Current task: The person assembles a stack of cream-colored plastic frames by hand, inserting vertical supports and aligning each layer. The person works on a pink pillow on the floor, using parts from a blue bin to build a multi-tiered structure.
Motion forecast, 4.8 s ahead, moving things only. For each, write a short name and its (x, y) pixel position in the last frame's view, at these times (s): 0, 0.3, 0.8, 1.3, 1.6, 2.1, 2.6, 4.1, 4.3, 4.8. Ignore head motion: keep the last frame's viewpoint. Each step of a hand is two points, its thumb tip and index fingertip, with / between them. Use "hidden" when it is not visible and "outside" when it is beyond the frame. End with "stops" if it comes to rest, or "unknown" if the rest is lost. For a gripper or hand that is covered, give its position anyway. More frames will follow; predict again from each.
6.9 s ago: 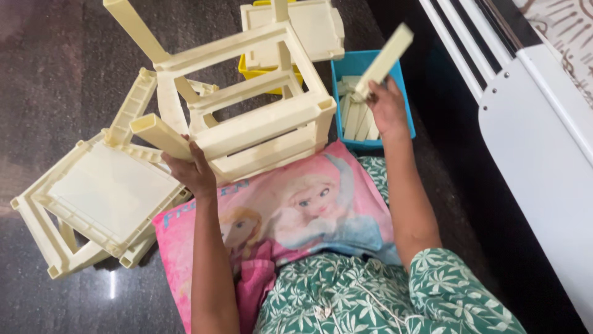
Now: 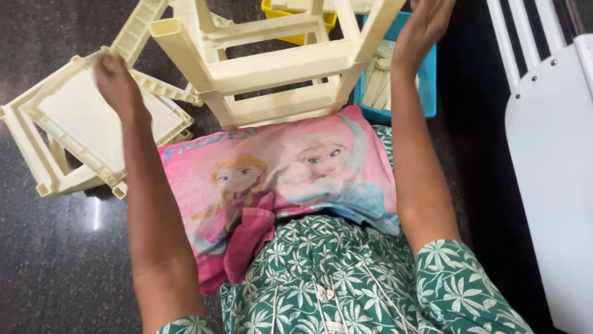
flat cream plastic panel: (100, 121) (100, 121) (98, 115) (101, 116) (91, 103) (80, 94) (149, 84) stops
cream plastic open frame: (51, 153) (51, 153) (51, 153) (51, 153) (51, 153) (51, 153) (51, 153) (14, 64) (2, 75) outside
cream plastic tiered rack: (276, 56) (262, 54) (260, 47) (267, 50) (269, 49) (269, 50) (268, 57) (264, 31) (264, 25) (294, 60)
left hand: (117, 55)/(112, 54) (144, 143)/(123, 142) (148, 162)/(133, 158) (133, 160)/(130, 158) (96, 141)/(92, 146) (82, 137)/(70, 141) (156, 137)/(132, 122) (110, 154)/(95, 137) (85, 150)/(73, 141) (61, 63)/(30, 39)
right hand: outside (350, 64)/(362, 45) (282, 74)/(291, 45) (287, 82)/(296, 50) (288, 84)/(297, 50) (289, 85)/(296, 51) (292, 82)/(300, 48) (306, 81)/(307, 48) (304, 81)/(306, 46) (314, 92)/(317, 53)

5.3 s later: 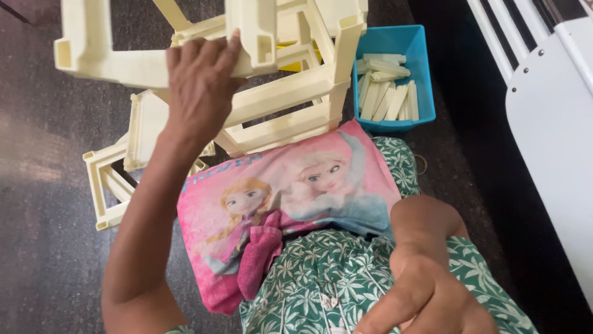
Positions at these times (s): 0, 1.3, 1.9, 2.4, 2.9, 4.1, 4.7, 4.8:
cream plastic open frame: (167, 23) (188, 47) (264, 49) (243, 19) (224, 22) (236, 36) (232, 42) (232, 41)
left hand: (244, 81)/(236, 34) (267, 96)/(269, 61) (254, 128)/(280, 99) (163, 57)/(125, 35) (138, 35)/(130, 10) (152, 53)/(158, 39) (166, 67)/(155, 45) (165, 67)/(152, 46)
right hand: outside (330, 33)/outside outside outside outside (349, 3)/outside (350, 11)/outside (351, 8)/outside

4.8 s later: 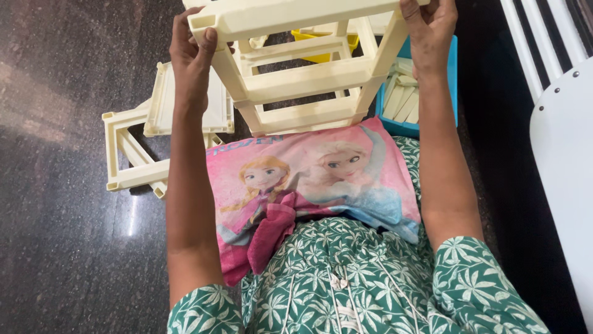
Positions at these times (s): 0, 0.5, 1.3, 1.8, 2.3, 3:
cream plastic open frame: (301, 9) (296, 10) (291, 15) (294, 12) (288, 4) (287, 8)
left hand: (214, 33)/(204, 12) (195, 23)/(198, 10) (195, 21)/(195, 15) (200, 19)/outside (219, 53)/(209, 38) (225, 47)/(175, 21)
right hand: (405, 3)/outside outside (421, 1)/(402, 5) (422, 2)/(401, 5) (414, 2)/(391, 8) (392, 21)/(397, 3)

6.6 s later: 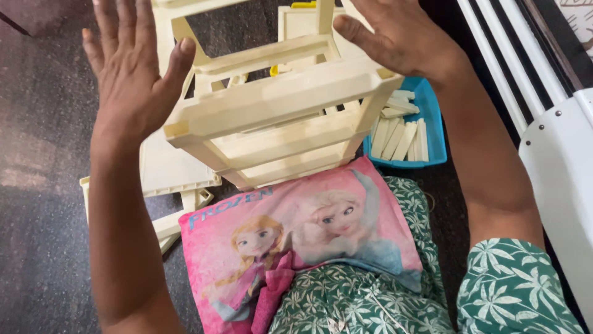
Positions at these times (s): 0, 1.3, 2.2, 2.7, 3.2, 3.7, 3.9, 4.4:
flat cream plastic panel: (169, 162) (169, 162) (169, 162) (169, 162) (169, 162) (169, 162) (169, 162) (152, 168)
cream plastic open frame: (264, 56) (280, 103) (273, 119) (278, 112) (258, 87) (251, 136) stops
cream plastic tiered rack: (278, 135) (288, 148) (286, 148) (287, 142) (284, 152) (284, 132) (283, 131) (282, 142)
left hand: (196, 53)/(148, 1) (182, 116)/(175, 110) (177, 127)/(167, 119) (175, 117)/(160, 106) (190, 137)/(158, 121) (226, 177)/(198, 165) (209, 182)/(188, 175) (172, 196)/(169, 200)
right hand: (343, 35)/outside (374, 62)/(380, 69) (388, 71)/(383, 74) (392, 67)/(387, 62) (380, 74)/(379, 55) (320, 156)/(333, 132) (299, 164)/(298, 139) (285, 159)/(284, 138)

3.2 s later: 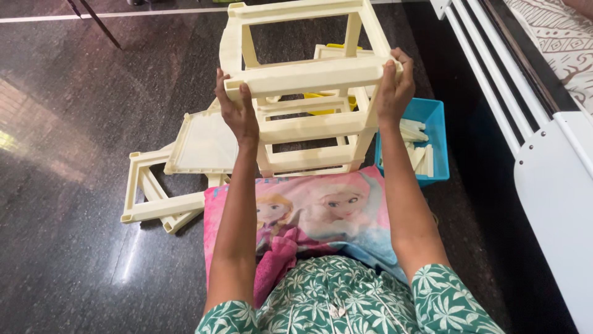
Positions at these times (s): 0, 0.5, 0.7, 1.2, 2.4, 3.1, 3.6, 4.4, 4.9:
flat cream plastic panel: (204, 143) (204, 143) (204, 143) (192, 139) (191, 139) (184, 157) (182, 147) (172, 158) (164, 155)
cream plastic open frame: (306, 42) (296, 71) stops
cream plastic tiered rack: (308, 125) (309, 116) (308, 116) (306, 124) (319, 136) (297, 141) (312, 131) (306, 129) (305, 126)
left hand: (245, 87)/(223, 74) (258, 138)/(238, 125) (240, 148)/(224, 141) (202, 165)/(197, 170) (194, 159)/(200, 160) (199, 163)/(201, 163) (175, 170)/(179, 170) (169, 187)/(173, 185) (176, 175)/(161, 174)
right hand: (391, 65)/(393, 52) (337, 131)/(349, 108) (318, 137)/(321, 113) (308, 128)/(310, 110) (322, 129)/(319, 109) (394, 152)/(400, 140) (352, 150)/(360, 144) (346, 155)/(357, 150) (348, 157)/(358, 150)

